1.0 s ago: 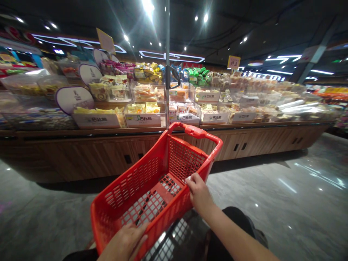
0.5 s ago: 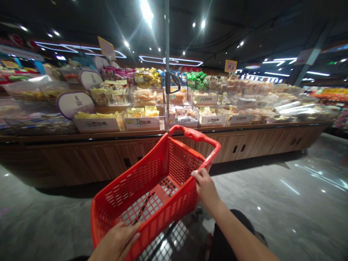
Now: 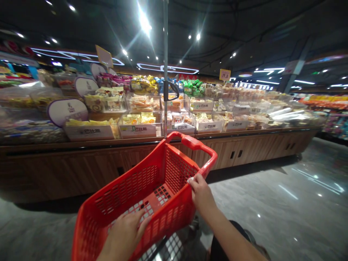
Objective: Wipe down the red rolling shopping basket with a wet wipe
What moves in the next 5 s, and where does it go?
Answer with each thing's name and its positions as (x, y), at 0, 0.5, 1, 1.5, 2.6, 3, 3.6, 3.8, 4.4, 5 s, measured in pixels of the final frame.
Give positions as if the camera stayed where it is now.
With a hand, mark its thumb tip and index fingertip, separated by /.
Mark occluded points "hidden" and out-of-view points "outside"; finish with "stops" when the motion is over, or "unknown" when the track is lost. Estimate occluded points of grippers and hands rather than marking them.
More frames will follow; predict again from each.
red rolling shopping basket: (146, 197) (145, 195) (146, 198) (145, 199) (145, 200) (144, 199) (140, 196) stops
white wet wipe: (190, 180) (199, 171) (208, 170) (211, 173) (208, 180) (220, 175) (206, 185) (202, 191) (204, 186) (202, 173)
left hand: (154, 211)/(153, 209) (171, 199)/(168, 206) (167, 204)/(163, 211) (163, 206)/(158, 214) (154, 210)/(149, 218) (149, 213)/(144, 220) (191, 205)/(188, 189) (196, 200)/(193, 194) (199, 206)/(195, 199) (198, 208)/(194, 200)
right hand: (193, 185)/(187, 186) (202, 176)/(196, 175) (209, 174)/(203, 173) (213, 177)/(206, 174) (213, 185)/(205, 180) (222, 176)/(216, 175) (212, 190)/(203, 187) (210, 196)/(199, 195) (208, 184)/(201, 189) (206, 180)/(200, 184)

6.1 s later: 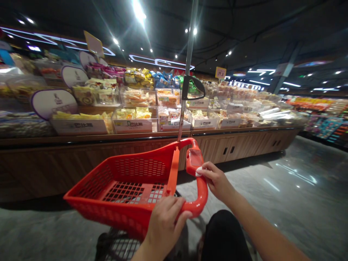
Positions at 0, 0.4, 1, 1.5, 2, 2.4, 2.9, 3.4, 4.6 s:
red rolling shopping basket: (142, 188) (144, 190) (143, 194) (144, 193) (144, 193) (145, 194) (153, 194) (156, 195) (152, 196)
white wet wipe: (198, 172) (198, 173) (193, 164) (190, 164) (195, 156) (199, 162) (202, 178) (198, 197) (198, 179)
left hand: (188, 212)/(186, 203) (185, 221)/(185, 211) (183, 232)/(182, 220) (180, 237)/(179, 223) (178, 246)/(177, 228) (175, 247)/(175, 230) (158, 253)/(163, 231) (155, 254)/(158, 220) (171, 252)/(163, 227)
right hand: (203, 177)/(195, 176) (202, 176)/(194, 175) (196, 170)/(189, 171) (197, 168)/(186, 170) (200, 160)/(191, 159) (203, 166)/(195, 166) (209, 185)/(200, 180) (204, 208)/(194, 200) (204, 186)/(193, 179)

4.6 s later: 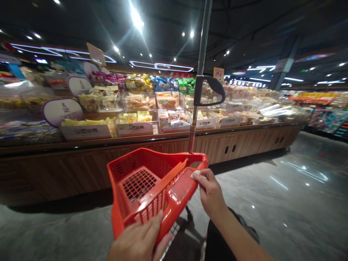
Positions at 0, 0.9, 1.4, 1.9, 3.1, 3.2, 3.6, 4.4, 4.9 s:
red rolling shopping basket: (152, 191) hidden hidden (154, 192) (155, 188) (155, 189) (156, 189) (163, 187) (163, 184)
white wet wipe: (195, 175) (192, 176) (203, 176) (206, 173) (194, 185) (200, 182) (201, 185) (211, 181) (211, 182)
right hand: (201, 182)/(191, 175) (198, 179)/(189, 181) (211, 180)/(200, 179) (210, 179)/(202, 175) (201, 196)/(188, 186) (207, 188)/(196, 182) (207, 200)/(193, 189) (217, 181)/(209, 184) (217, 184)/(208, 186)

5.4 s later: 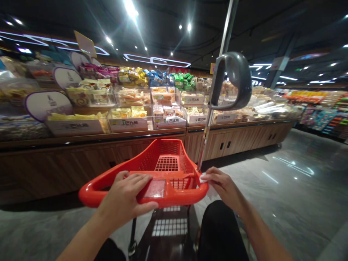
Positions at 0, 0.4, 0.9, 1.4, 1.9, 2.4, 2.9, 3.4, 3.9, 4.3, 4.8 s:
red rolling shopping basket: (160, 174) (163, 173) (166, 172) (158, 174) (157, 175) (159, 176) (160, 177) (168, 178) (170, 180) (170, 180) (167, 179)
white wet wipe: (203, 178) (201, 184) (197, 178) (188, 195) (184, 199) (182, 183) (182, 186) (178, 186) (173, 187) (177, 185) (174, 183)
left hand: (155, 204)/(152, 177) (150, 201)/(151, 174) (162, 202)/(166, 180) (189, 210)/(181, 211) (178, 213)/(171, 217) (168, 218)/(162, 223) (163, 222)/(156, 224) (150, 219)/(144, 216) (146, 213)/(148, 201) (147, 205)/(139, 210) (142, 200)/(132, 207)
right hand: (209, 180)/(201, 180) (208, 187)/(199, 187) (204, 181)/(195, 178) (195, 201)/(186, 196) (191, 203)/(183, 198) (184, 188)/(176, 186) (185, 189)/(176, 189) (180, 192)/(172, 190) (176, 193)/(168, 188) (180, 189)/(172, 186) (179, 187)/(170, 184)

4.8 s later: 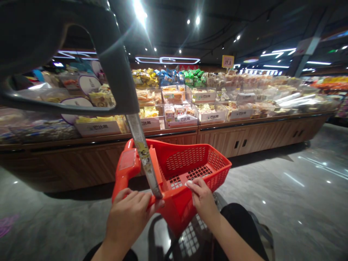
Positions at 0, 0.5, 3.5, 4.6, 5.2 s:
red rolling shopping basket: (182, 179) (182, 175) hidden (187, 174) (190, 178)
white wet wipe: (189, 183) (171, 168) (160, 143) hidden (155, 168)
left hand: (158, 200)/(149, 205) (155, 196)/(148, 198) unknown
right hand: (194, 188)/(185, 184) (178, 171)/(169, 171) (157, 142)/(158, 140) unknown

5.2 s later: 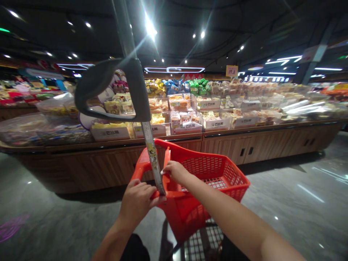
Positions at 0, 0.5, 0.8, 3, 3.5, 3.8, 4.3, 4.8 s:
red rolling shopping basket: (196, 183) (196, 184) (194, 184) (188, 180) stops
white wet wipe: (163, 173) (175, 184) (184, 189) (166, 233) (172, 234) (177, 235) (184, 236) (190, 224)
left hand: (160, 192)/(154, 197) (160, 194)/(157, 196) (165, 196)/(159, 195) (165, 233)/(168, 223) unknown
right hand: (166, 174)/(162, 176) (178, 186)/(172, 189) (182, 192)/(178, 197) (178, 209)/(180, 211) (174, 204)/(176, 205) (176, 205)/(179, 206) (186, 223)/(186, 228) (200, 201)/(201, 214)

